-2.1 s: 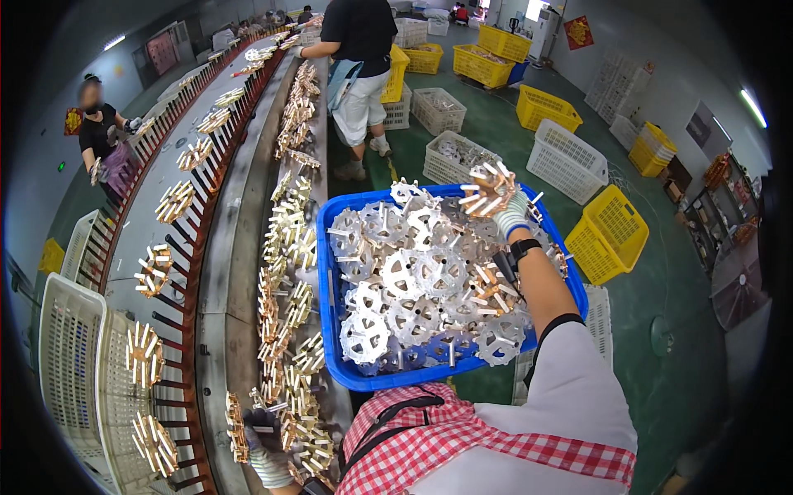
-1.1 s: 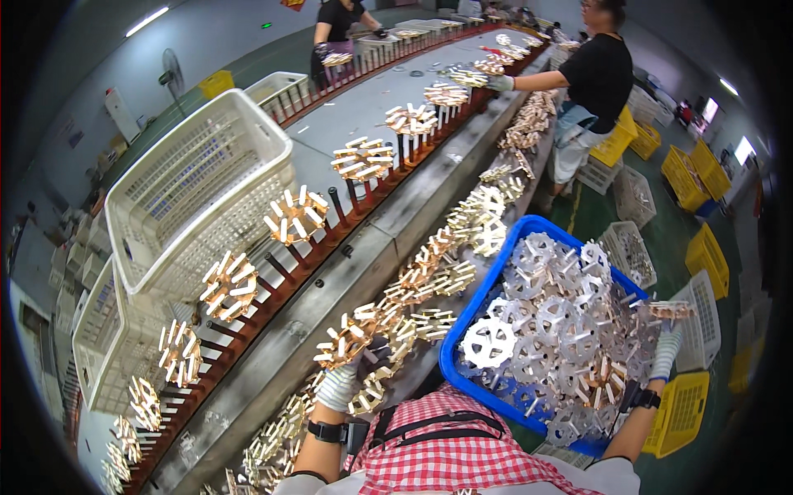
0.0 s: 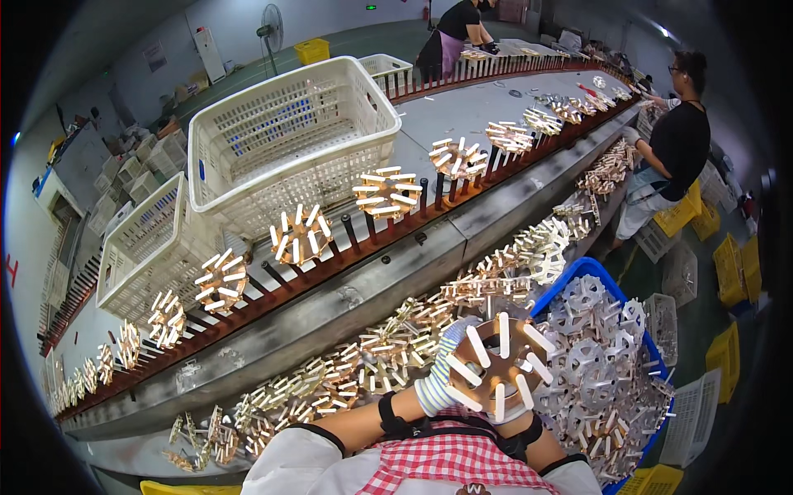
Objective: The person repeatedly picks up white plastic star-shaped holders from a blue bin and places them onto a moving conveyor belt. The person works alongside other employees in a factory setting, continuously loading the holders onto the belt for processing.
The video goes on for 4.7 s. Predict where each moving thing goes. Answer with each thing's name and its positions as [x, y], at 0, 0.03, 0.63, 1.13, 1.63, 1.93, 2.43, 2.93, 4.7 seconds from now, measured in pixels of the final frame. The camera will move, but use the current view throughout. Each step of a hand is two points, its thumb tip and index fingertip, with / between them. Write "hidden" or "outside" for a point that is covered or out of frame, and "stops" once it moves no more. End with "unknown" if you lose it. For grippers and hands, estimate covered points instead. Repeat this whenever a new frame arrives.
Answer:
star-shaped holder with white pegs: [501, 368] [500, 368] [514, 368] [514, 378] [513, 384] [509, 376] [502, 374] [475, 292] [540, 241]
star-shaped holder with white pegs: hidden hidden hidden hidden hidden hidden hidden [538, 316] [628, 248]
left hand: [485, 367]/[494, 346] [485, 366]/[495, 344] [313, 298]/[305, 283] [207, 293]/[203, 294] [271, 300]/[261, 284] [466, 391]/[473, 367] [483, 396]/[494, 366] [488, 315]/[494, 310] [562, 262]/[553, 258]
right hand: [510, 356]/[480, 350] [508, 359]/[478, 353] [513, 365]/[484, 359] [519, 368]/[488, 363] [526, 379]/[496, 373] [533, 366]/[496, 355] [516, 358]/[500, 349] [522, 354]/[549, 320] [635, 268]/[632, 262]

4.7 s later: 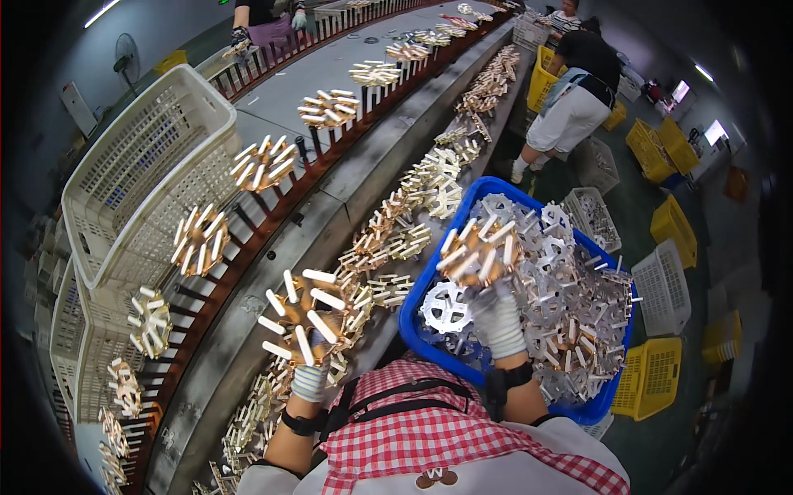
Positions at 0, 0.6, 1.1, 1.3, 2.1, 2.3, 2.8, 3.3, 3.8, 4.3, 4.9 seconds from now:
star-shaped holder with white pegs: [304, 318] [399, 248] [408, 207] [411, 194] [440, 163] [446, 145] [460, 123] [461, 120] [457, 130] [482, 110] [486, 104]
star-shaped holder with white pegs: [478, 251] [451, 260] [451, 244] [447, 241] [486, 184] [510, 164] [520, 177] [528, 201] [523, 194] [526, 181] [529, 169]
star-shaped holder with white pegs: hidden hidden [496, 241] [499, 235] [524, 175] [542, 167] [508, 177] [503, 185] stops
left hand: [338, 344]/[337, 324] [403, 288]/[408, 283] [419, 245]/[430, 244] [418, 237]/[428, 233] [431, 213]/[437, 214] [443, 195]/[444, 202] [456, 170]/[454, 180] [457, 164]/[461, 173] [455, 170]/[458, 178] [477, 156]/[478, 158] [480, 149]/[482, 147]
right hand: [491, 283]/[489, 269] [484, 266]/[465, 258] [485, 246]/[462, 246] [487, 237]/[470, 235] [513, 176]/[507, 170] [530, 169]/[527, 167] [523, 192]/[527, 185] [528, 207]/[523, 211] [524, 206]/[519, 212] [530, 184]/[525, 189] [530, 164]/[525, 169]

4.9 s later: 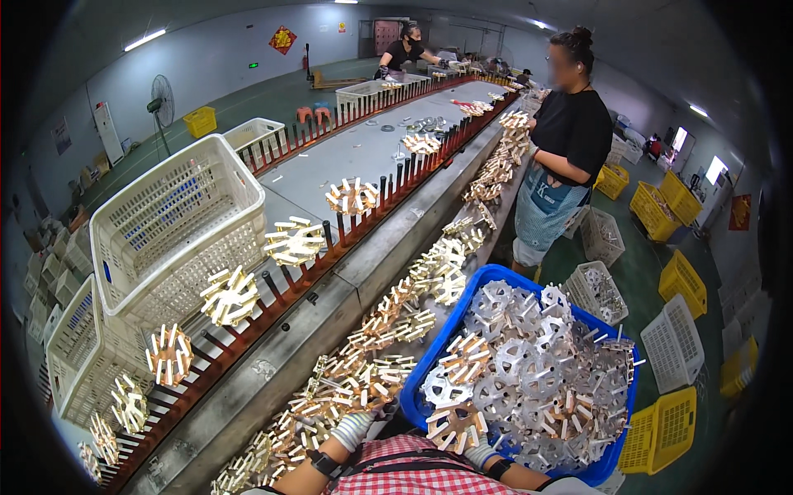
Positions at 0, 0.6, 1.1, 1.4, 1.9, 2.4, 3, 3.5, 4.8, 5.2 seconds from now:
star-shaped holder with white pegs: [364, 384] [360, 382] [372, 271] [333, 213] [305, 228] [256, 257] [133, 401] stops
star-shaped holder with white pegs: [457, 427] [454, 423] [457, 418] [451, 412] [452, 410] [454, 408] [417, 390] [340, 356] [149, 409] [149, 409]
star-shaped holder with white pegs: [466, 359] [466, 359] [466, 359] [466, 359] [466, 359] [466, 359] [466, 359] [466, 359] [492, 354] [486, 351]
left hand: [376, 413]/[382, 406] [380, 405]/[385, 407] [384, 288]/[385, 276] [347, 226]/[340, 218] [313, 239]/[308, 231] [274, 267]/[269, 260] [397, 416]/[402, 394] [355, 370]/[358, 351] [323, 314]/[310, 301] [270, 256]/[265, 247]
right hand: [458, 423]/[454, 422] [453, 411]/[449, 409] [461, 418]/[457, 415] [458, 410]/[455, 406] [454, 408]/[452, 403] [454, 406]/[452, 398] [400, 411]/[400, 395] [481, 365]/[487, 359] [504, 371]/[490, 371] [501, 369]/[488, 369]

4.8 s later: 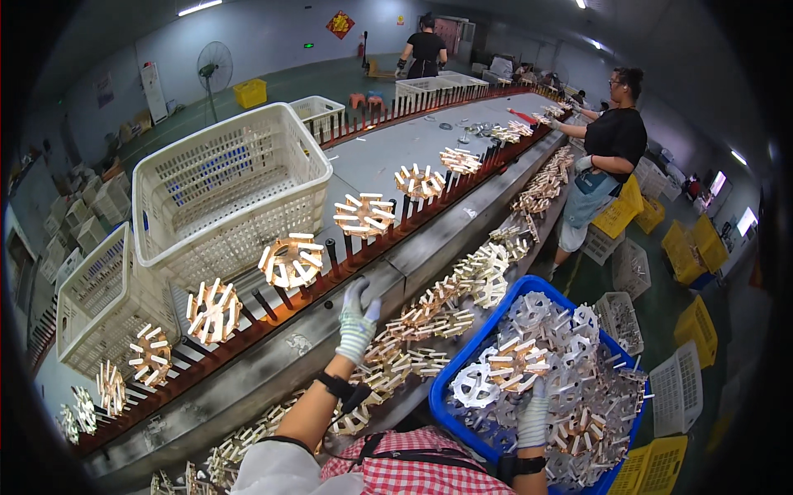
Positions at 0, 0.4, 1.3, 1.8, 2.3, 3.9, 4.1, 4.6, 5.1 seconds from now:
star-shaped holder with white pegs: [518, 364] [515, 360] [510, 360] [493, 362] [480, 359] [311, 264] stops
white star-shaped holder: [476, 385] [476, 385] [476, 385] [476, 385] [476, 385] [476, 385] [476, 385] [483, 366] [447, 365]
left hand: [372, 295]/[360, 279] [324, 226]/[319, 216] [273, 263]/[269, 252] [240, 284]/[234, 276] [204, 308]/[198, 293] [312, 284]/[294, 273] [347, 312]/[336, 297] [454, 386]/[461, 396] [438, 391]/[444, 379]
right hand: [544, 378]/[528, 377] [540, 376]/[527, 374] [533, 374]/[520, 372] [523, 372]/[511, 371] [513, 371]/[499, 367] [520, 380]/[519, 375] [481, 383]/[489, 373] [480, 382]/[486, 371] [548, 379]/[558, 370]

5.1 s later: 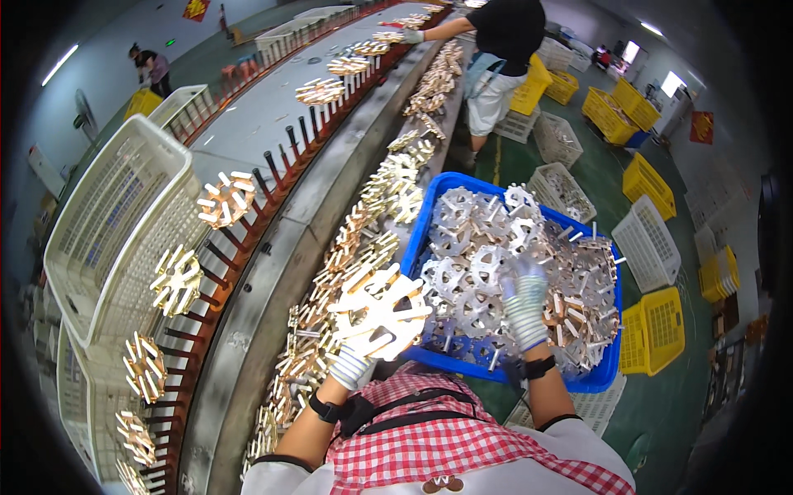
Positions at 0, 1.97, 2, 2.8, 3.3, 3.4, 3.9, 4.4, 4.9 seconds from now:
white star-shaped holder: [379, 311] [172, 263] [172, 263] [172, 263] [172, 263] [172, 263] hidden hidden hidden
star-shaped holder with white pegs: hidden [404, 276] [399, 279] [326, 297] [340, 261] [347, 253] [358, 236] [399, 203] [391, 205]
star-shaped holders with white pegs: hidden [505, 260] [505, 260] [497, 258] [541, 207] [533, 219] [603, 253] [580, 267] [579, 259]
left hand: [389, 339]/[390, 322] [347, 328]/[346, 301] [373, 340]/[373, 309] [346, 298]/[355, 287] [362, 260]/[368, 254] [366, 252]/[372, 248] [380, 236]/[383, 233] [425, 214]/[425, 222] [416, 211]/[414, 218]
right hand: [509, 275]/[516, 262] [442, 305]/[427, 295] [437, 311]/[419, 299] [495, 260]/[497, 252] [545, 219]/[536, 218] [531, 234]/[527, 238] [571, 251]/[574, 254] [570, 263]/[573, 263] [577, 258]/[581, 257]

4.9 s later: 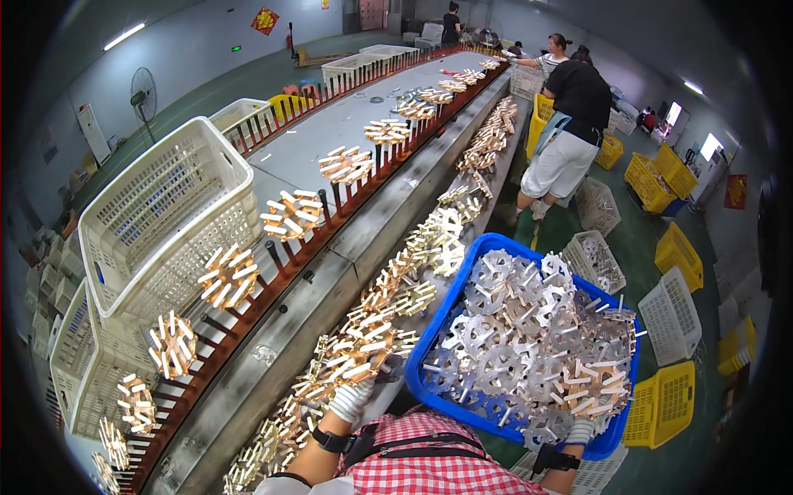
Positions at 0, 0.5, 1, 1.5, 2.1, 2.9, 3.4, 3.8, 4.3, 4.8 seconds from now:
star-shaped holder with white pegs: [359, 350] [357, 362] [366, 372] [367, 368] [328, 375] [338, 370] [351, 371] [354, 370] [359, 362] [354, 363]
star-shaped holders with white pegs: [590, 387] [555, 372] [460, 383] [431, 393] [407, 385] [412, 378] [407, 391] [407, 396] [398, 399] [396, 399]
left hand: [379, 364]/[384, 360] [382, 375]/[389, 374] [371, 397]/[377, 392] [373, 396]/[382, 386] [346, 394]/[355, 387] [353, 394]/[355, 378] [367, 397]/[373, 383] [366, 399]/[373, 386] [368, 399]/[368, 389] [370, 396]/[373, 384]
right hand: [584, 392]/[590, 391] [560, 371]/[558, 365] [456, 380]/[455, 371] [461, 391]/[463, 381] [446, 404]/[431, 394] [432, 396]/[436, 378] [426, 407]/[425, 391] [428, 403]/[426, 393] [421, 405]/[414, 392] [424, 407]/[409, 392]

